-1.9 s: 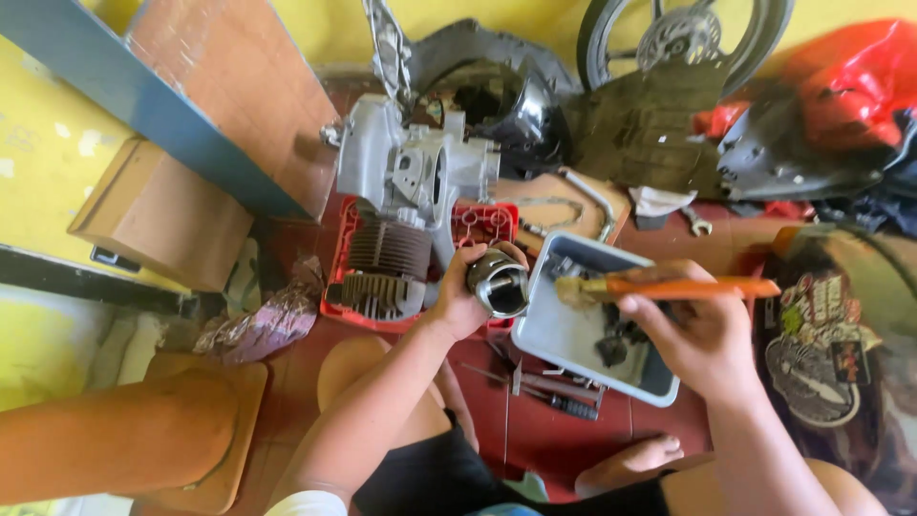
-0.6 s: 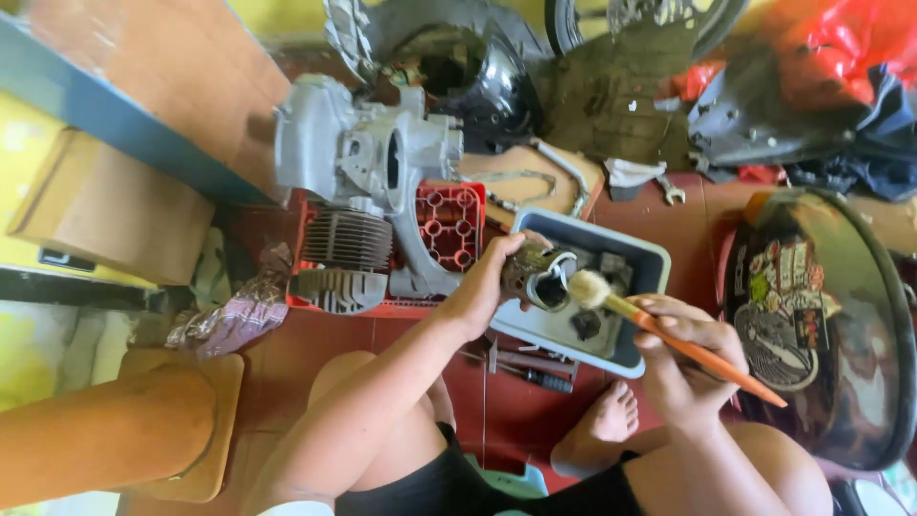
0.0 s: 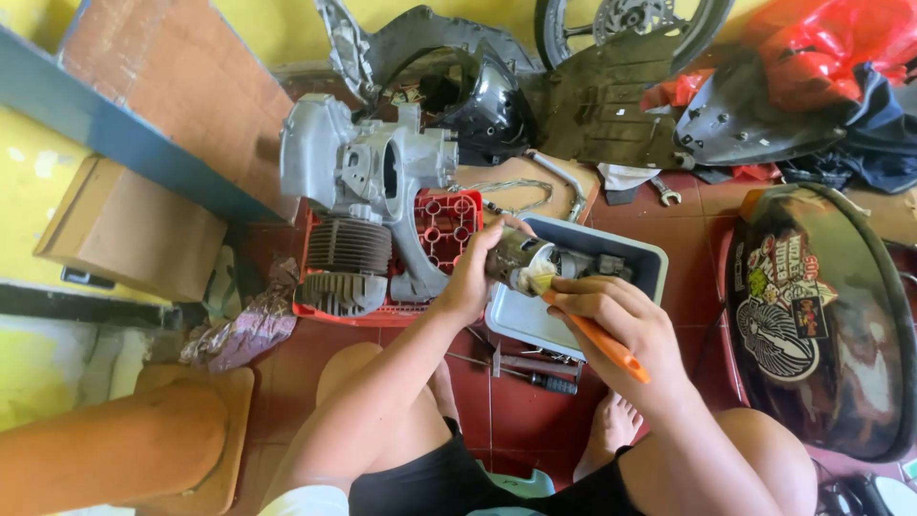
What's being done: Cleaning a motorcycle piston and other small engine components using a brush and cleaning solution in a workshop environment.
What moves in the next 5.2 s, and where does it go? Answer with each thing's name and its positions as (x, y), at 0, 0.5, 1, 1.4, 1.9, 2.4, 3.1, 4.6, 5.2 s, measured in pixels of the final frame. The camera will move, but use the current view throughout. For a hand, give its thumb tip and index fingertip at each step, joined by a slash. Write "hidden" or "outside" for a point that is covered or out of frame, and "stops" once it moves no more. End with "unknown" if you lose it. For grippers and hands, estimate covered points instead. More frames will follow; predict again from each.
metal piston: (521, 258) (509, 268) (504, 281) (510, 278) (515, 287) (507, 269) (529, 265) (529, 286) (549, 291)
orange-handled paintbrush: (589, 330) (593, 301) (595, 317) (602, 294) (607, 276) (610, 280) (651, 277) (635, 283) (613, 278)
left hand: (505, 221)/(537, 229) (499, 232)/(529, 242) (489, 240)/(521, 265) (487, 263)/(507, 253) (530, 308)/(518, 257) (517, 283)/(512, 244) (552, 291)/(525, 230) (535, 304)/(561, 264) (552, 316)/(565, 246)
right hand: (552, 304)/(553, 306) (556, 303)/(562, 293) (555, 321)/(563, 299) (566, 294)/(570, 289) (576, 276)/(581, 267) (585, 280)/(589, 274) (622, 272)/(626, 268) (599, 282)/(607, 276) (591, 272)/(578, 263)

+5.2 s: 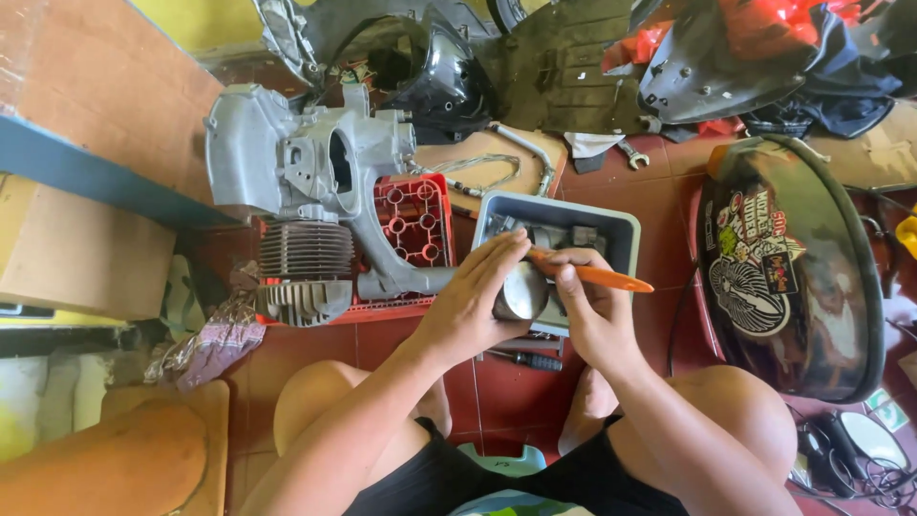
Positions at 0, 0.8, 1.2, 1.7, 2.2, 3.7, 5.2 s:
metal piston: (520, 291) (509, 286) (502, 294) (500, 283) (504, 299) (485, 273) (506, 294)
orange-handled paintbrush: (585, 272) (609, 375) (619, 282) (574, 324) (609, 290) (579, 335) (575, 324)
left hand: (526, 314)/(532, 243) (533, 327)/(500, 240) (516, 305)/(510, 248) (506, 311)/(504, 231) (512, 312)/(507, 248) (493, 288)/(493, 224) (525, 304)/(521, 252)
right hand: (562, 268)/(547, 259) (555, 359)/(548, 334) (569, 270)/(562, 257) (524, 322)/(515, 311) (556, 283)/(552, 263) (529, 319)/(529, 306) (516, 324)/(514, 311)

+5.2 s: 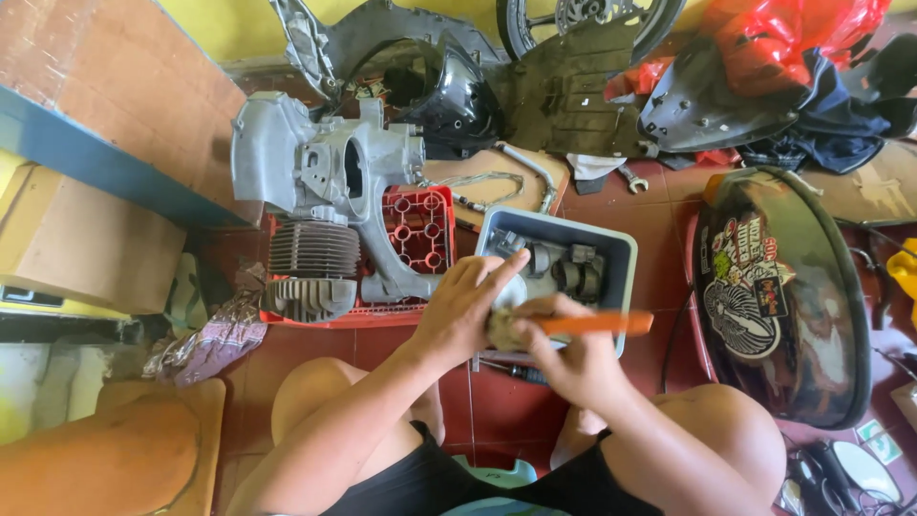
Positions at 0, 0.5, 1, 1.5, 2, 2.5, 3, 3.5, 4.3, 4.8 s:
metal piston: (507, 297) (512, 327) (510, 285) (507, 282) (508, 300) (496, 299) (494, 302) (536, 319) (515, 313) (483, 247)
orange-handled paintbrush: (572, 325) (579, 361) (596, 286) (566, 334) (619, 336) (594, 283) (565, 326) (605, 303) (581, 309) (574, 317)
left hand: (525, 308)/(523, 256) (539, 331)/(537, 282) (526, 297)/(520, 231) (519, 308)/(502, 232) (515, 326)/(515, 256) (491, 322)/(503, 263) (489, 330)/(498, 264) (526, 339)/(554, 277) (523, 335)/(528, 267) (504, 272)/(467, 213)
right hand: (516, 323)/(514, 311) (534, 326)/(534, 315) (548, 283)/(547, 270) (518, 322)/(522, 321) (562, 313)/(567, 291) (551, 277)/(552, 264) (519, 325)/(523, 310) (555, 289)/(559, 287) (541, 295)/(547, 285) (526, 298)/(530, 290)

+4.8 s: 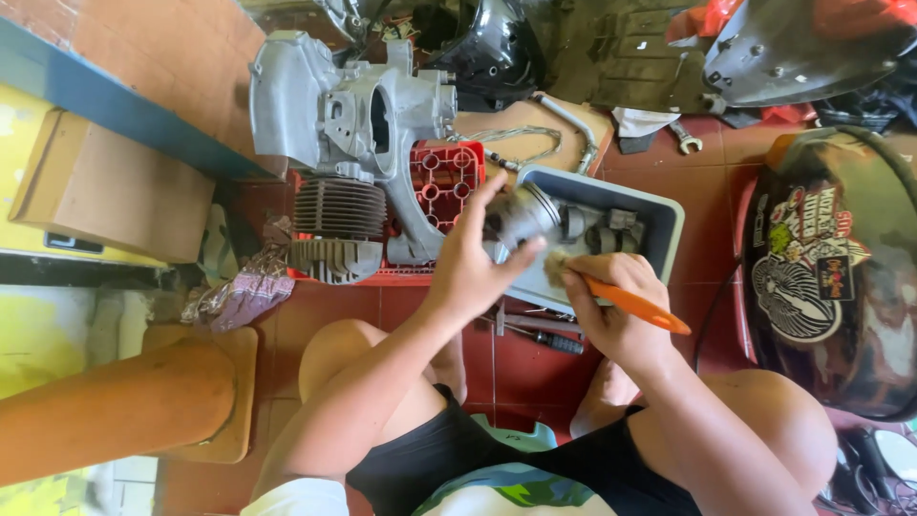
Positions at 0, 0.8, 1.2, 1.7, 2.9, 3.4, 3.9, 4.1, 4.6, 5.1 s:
metal piston: (521, 216) (519, 219) (561, 296) (523, 228) (569, 281) (576, 277) (552, 259) (552, 280) (534, 277) (552, 278)
orange-handled paintbrush: (618, 297) (585, 314) (636, 324) (607, 342) (646, 322) (690, 334) (661, 294) (694, 281) (631, 305) (633, 288)
left hand: (543, 245)/(505, 176) (511, 216)/(509, 197) (578, 297)/(584, 281) (509, 218)/(519, 209) (587, 296)/(583, 255) (571, 300)/(574, 259) (561, 289)/(567, 222) (573, 302)/(579, 235) (534, 273)/(565, 231) (557, 295)/(578, 223)
right hand: (564, 273)/(570, 265) (553, 298)/(547, 287) (588, 289)/(591, 276) (562, 304)/(557, 294) (602, 272)/(606, 268) (633, 285)/(625, 285) (592, 280)/(589, 268) (625, 261)/(621, 257) (572, 286)/(567, 282) (580, 264)/(582, 249)

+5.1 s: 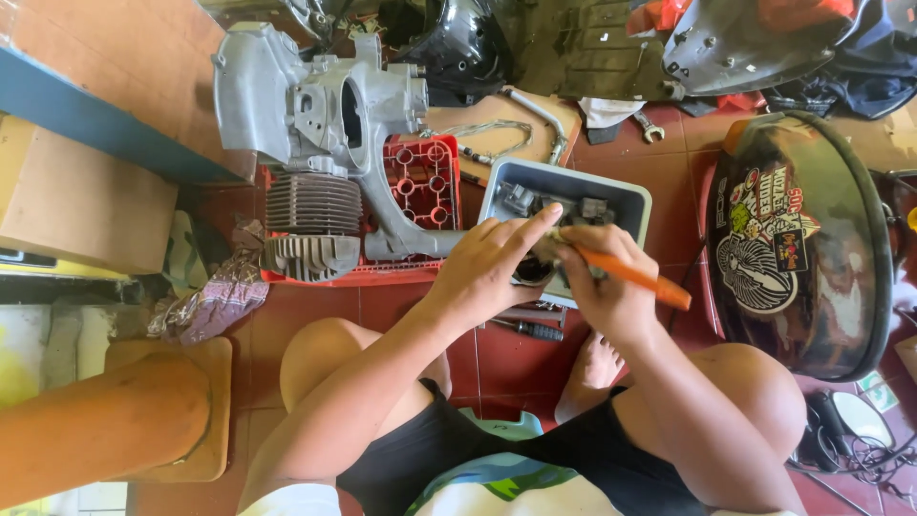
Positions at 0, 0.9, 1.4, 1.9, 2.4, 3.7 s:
metal piston: (534, 262) (525, 283) (541, 296) (523, 270) (515, 246) (515, 229)
orange-handled paintbrush: (613, 267) (571, 306) (616, 319) (663, 245) (563, 237) (647, 273)
left hand: (540, 279)/(558, 206) (547, 306)/(553, 209) (565, 322)/(559, 240) (555, 291)/(531, 218) (534, 255)/(508, 191) (498, 211)/(508, 217)
right hand: (561, 246)/(563, 231) (525, 300)/(522, 281) (552, 300)/(540, 293) (603, 235)/(601, 230) (540, 260)/(536, 223) (623, 262)/(613, 233)

